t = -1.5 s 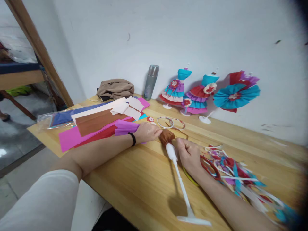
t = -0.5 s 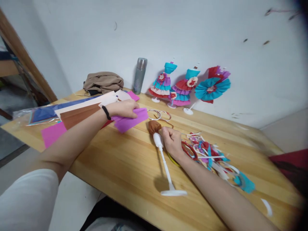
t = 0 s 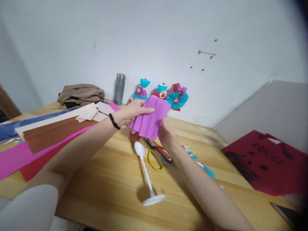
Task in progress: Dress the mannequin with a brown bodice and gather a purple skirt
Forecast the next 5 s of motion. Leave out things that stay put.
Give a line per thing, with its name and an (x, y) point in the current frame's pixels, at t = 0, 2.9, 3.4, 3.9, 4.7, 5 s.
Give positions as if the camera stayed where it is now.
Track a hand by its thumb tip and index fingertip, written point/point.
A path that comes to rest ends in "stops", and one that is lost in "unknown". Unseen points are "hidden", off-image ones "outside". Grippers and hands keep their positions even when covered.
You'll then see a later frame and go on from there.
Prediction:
purple crepe paper strip: (151, 118) hidden hidden (127, 122) (138, 151) (142, 149)
right hand: (159, 119)/(153, 117) (167, 149)/(170, 152) (162, 126)/(163, 127) (157, 129)/(153, 123) (159, 126)/(158, 121) (162, 121)/(164, 120)

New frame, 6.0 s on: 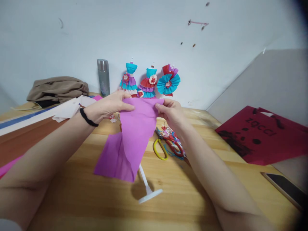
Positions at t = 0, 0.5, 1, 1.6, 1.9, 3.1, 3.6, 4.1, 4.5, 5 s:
purple crepe paper strip: (131, 138) (128, 133) (130, 133) (126, 144) (126, 149) (143, 156) (138, 158) stops
left hand: (139, 111)/(136, 110) (138, 106)/(137, 102) (135, 102)/(136, 100) (126, 112)/(127, 113) (124, 117)/(124, 119) (120, 126)/(117, 133) (120, 126)/(118, 132) (118, 123)/(116, 131) stops
right hand: (153, 106)/(155, 105) (155, 103)/(157, 105) (156, 103)/(158, 104) (144, 109)/(149, 112) (140, 113)/(144, 115) (163, 115)/(162, 129) (154, 122)/(157, 136) (153, 123)/(155, 135) stops

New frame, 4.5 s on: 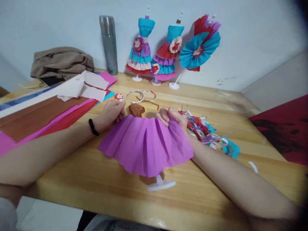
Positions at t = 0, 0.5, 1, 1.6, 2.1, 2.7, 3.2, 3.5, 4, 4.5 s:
purple crepe paper strip: (146, 145) (146, 145) (144, 153) (147, 146) (141, 158) (146, 176) (149, 168) (153, 166) (153, 143) (170, 164)
white mini mannequin with brown bodice: (137, 114) (137, 114) (137, 114) (137, 114) (137, 114) (136, 133) (140, 128) (151, 119) (167, 101) (166, 96)
left hand: (124, 103)/(124, 113) (125, 103)/(124, 113) (133, 134)/(122, 132) (140, 115)/(128, 117) unknown
right hand: (168, 108)/(169, 122) (168, 107)/(169, 122) (167, 108)/(169, 122) (163, 108)/(161, 120) (160, 107)/(153, 123) (137, 129)/(156, 138) (143, 118)/(154, 133) (156, 104)/(146, 116) (180, 93)/(161, 100) (153, 104)/(160, 100)

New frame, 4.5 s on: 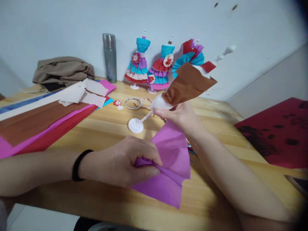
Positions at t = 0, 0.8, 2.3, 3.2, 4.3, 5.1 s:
purple crepe paper strip: (166, 164) (144, 147) (148, 118) (151, 122) (141, 131) (135, 163)
white mini mannequin with brown bodice: (161, 104) (148, 97) (152, 82) stops
left hand: (156, 169)/(155, 177) (151, 131)/(148, 137) (133, 96)/(129, 97) (122, 98)/(122, 98) (114, 109)/(105, 108) (135, 146)/(129, 147)
right hand: (150, 110)/(157, 107) (135, 110)/(140, 108) (178, 108)/(182, 110) (183, 108)/(185, 109) (174, 118)/(185, 121) (148, 138)/(159, 145)

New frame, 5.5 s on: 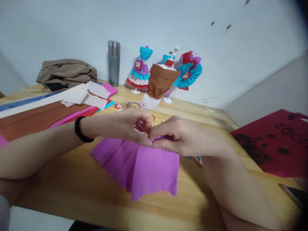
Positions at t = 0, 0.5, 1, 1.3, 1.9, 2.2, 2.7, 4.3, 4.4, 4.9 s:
purple crepe paper strip: (140, 166) (140, 140) (133, 126) (135, 124) (143, 121) (145, 122) (148, 132) (128, 146) (127, 144) (128, 153)
left hand: (152, 147)/(146, 137) (142, 125)/(128, 121) (131, 107)/(120, 107) (130, 105)/(124, 105) (130, 100)/(125, 104) (129, 99)/(129, 94) (129, 107)/(125, 105) (135, 119)/(130, 128) (130, 119)/(126, 128) (128, 130)/(126, 135)
right hand: (151, 145)/(159, 151) (163, 129)/(170, 127) (173, 119)/(177, 115) (176, 109)/(182, 109) (183, 102)/(182, 99) (187, 105)/(187, 97) (209, 102)/(187, 106) (137, 135)/(139, 130) (136, 135)/(139, 132) (142, 137)/(145, 139)

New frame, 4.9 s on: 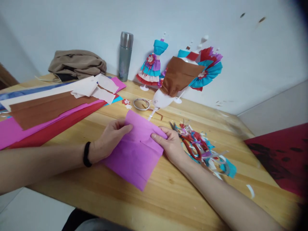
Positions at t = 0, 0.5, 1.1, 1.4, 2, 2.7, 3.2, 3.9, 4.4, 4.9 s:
purple crepe paper strip: (135, 150) (136, 149) (135, 146) (136, 148) (134, 149) (136, 162) (141, 156) (136, 148) (130, 155) (141, 164)
left hand: (137, 127)/(133, 131) (137, 123)/(135, 126) (135, 122)/(132, 128) (135, 123)/(132, 130) (136, 124)/(131, 133) (138, 139)/(128, 144) (139, 133)/(137, 136) (131, 117)/(125, 126) (134, 124)/(134, 127) (138, 154)/(135, 152)
right hand: (150, 135)/(153, 138) (153, 135)/(154, 139) (156, 131)/(157, 138) (162, 136)/(153, 133) (155, 137)/(153, 127) (150, 142)/(151, 146) (157, 131)/(157, 136) (157, 138)/(154, 136) (173, 134)/(151, 130) (157, 137)/(158, 135)

